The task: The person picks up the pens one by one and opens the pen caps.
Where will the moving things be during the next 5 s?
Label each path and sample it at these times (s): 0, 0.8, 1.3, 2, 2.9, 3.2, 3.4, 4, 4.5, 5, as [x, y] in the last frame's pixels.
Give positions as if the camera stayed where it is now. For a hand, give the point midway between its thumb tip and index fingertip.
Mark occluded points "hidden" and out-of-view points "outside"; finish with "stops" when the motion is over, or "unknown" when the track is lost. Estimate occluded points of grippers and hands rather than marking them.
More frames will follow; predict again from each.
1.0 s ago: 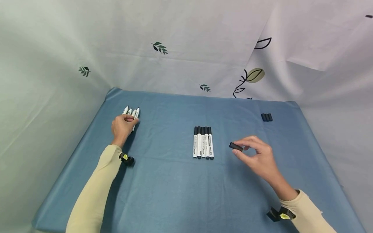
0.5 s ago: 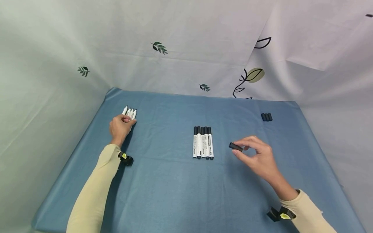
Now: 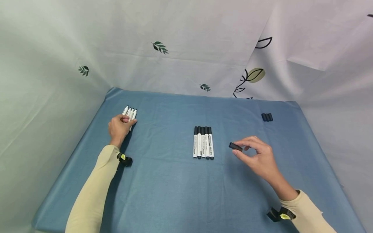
black pen cap: [235, 147] [240, 137] [258, 122] [280, 107] [276, 115] stops
left hand: [127, 120] [140, 121] [153, 136] [157, 144] [157, 149] [158, 149] [158, 149] [157, 148] [162, 144] [173, 142]
right hand: [233, 149] [240, 139] [258, 123] [281, 106] [277, 114] [276, 114] [277, 115] [278, 112] [273, 115] [258, 123]

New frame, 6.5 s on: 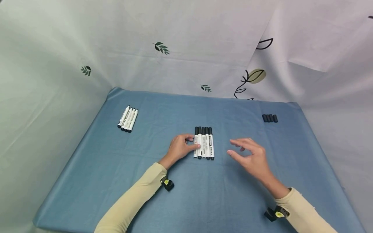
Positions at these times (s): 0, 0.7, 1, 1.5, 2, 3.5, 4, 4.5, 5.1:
white marker pen: [196, 143] [194, 143] [194, 143] [190, 137] [194, 148] [192, 161] [194, 162] stops
black pen cap: [196, 130] [195, 130] [196, 130] [197, 126] [208, 143] [208, 159] [209, 159] stops
left hand: [195, 142] [193, 143] [191, 143] [187, 140] [190, 152] [192, 166] stops
right hand: [228, 148] [229, 148] [229, 148] [229, 147] [225, 143] [203, 164] stops

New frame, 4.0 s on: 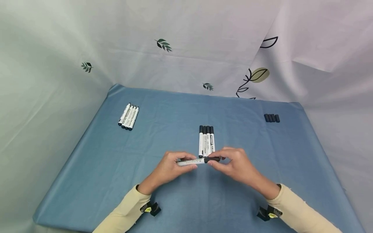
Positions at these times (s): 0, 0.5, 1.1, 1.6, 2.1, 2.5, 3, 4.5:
white marker pen: [196, 162] [196, 162] [197, 163] [197, 164] [198, 166] [199, 166] [199, 167] [182, 149]
black pen cap: [212, 159] [213, 160] [213, 162] [213, 163] [214, 164] [214, 165] [215, 167] [227, 152]
left hand: [195, 165] [195, 166] [195, 167] [195, 168] [195, 169] [196, 170] [196, 171] [180, 152]
right hand: [206, 163] [207, 164] [207, 166] [207, 166] [208, 168] [208, 169] [209, 171] [223, 155]

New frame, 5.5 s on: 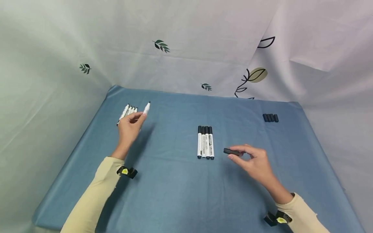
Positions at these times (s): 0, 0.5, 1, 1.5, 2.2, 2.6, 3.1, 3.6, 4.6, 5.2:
white marker pen: [143, 114] [137, 115] [136, 116] [135, 117] [136, 117] stops
black pen cap: [231, 152] [233, 154] [233, 154] [231, 153] [230, 153] [231, 151] [236, 141] [257, 122] [284, 113] [280, 115]
left hand: [141, 114] [134, 113] [133, 115] [132, 117] [131, 117] [132, 115] [150, 123] [158, 137] [161, 147] [161, 148]
right hand: [228, 155] [229, 157] [229, 157] [228, 157] [228, 157] [229, 155] [237, 145] [259, 125] [287, 115] [285, 117]

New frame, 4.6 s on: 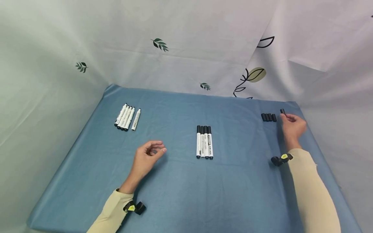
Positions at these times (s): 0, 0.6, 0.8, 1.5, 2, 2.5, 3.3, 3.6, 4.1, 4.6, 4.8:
left hand: [160, 148] [160, 148] [159, 149] [161, 147] [166, 141] [182, 136] [196, 140] [197, 141] [197, 143] [194, 142] [191, 142]
right hand: [286, 114] [283, 116] [281, 117] [281, 115] [273, 117] [257, 123] [234, 147] [231, 149] [228, 152] [222, 155] [222, 154]

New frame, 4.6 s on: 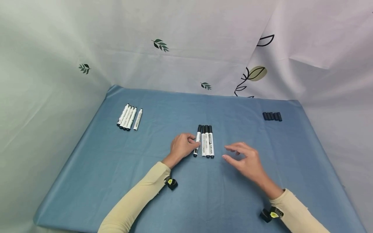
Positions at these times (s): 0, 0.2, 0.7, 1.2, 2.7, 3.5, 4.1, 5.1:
white marker pen: [197, 142] [195, 141] [194, 139] [197, 145] [195, 157] [195, 158] stops
black pen cap: [199, 128] [199, 128] [203, 125] [212, 140] [212, 156] [211, 157] stops
left hand: [195, 141] [192, 141] [191, 141] [193, 148] [191, 160] [193, 161] stops
right hand: [223, 154] [223, 153] [223, 150] [225, 145] [204, 159] [205, 161] stops

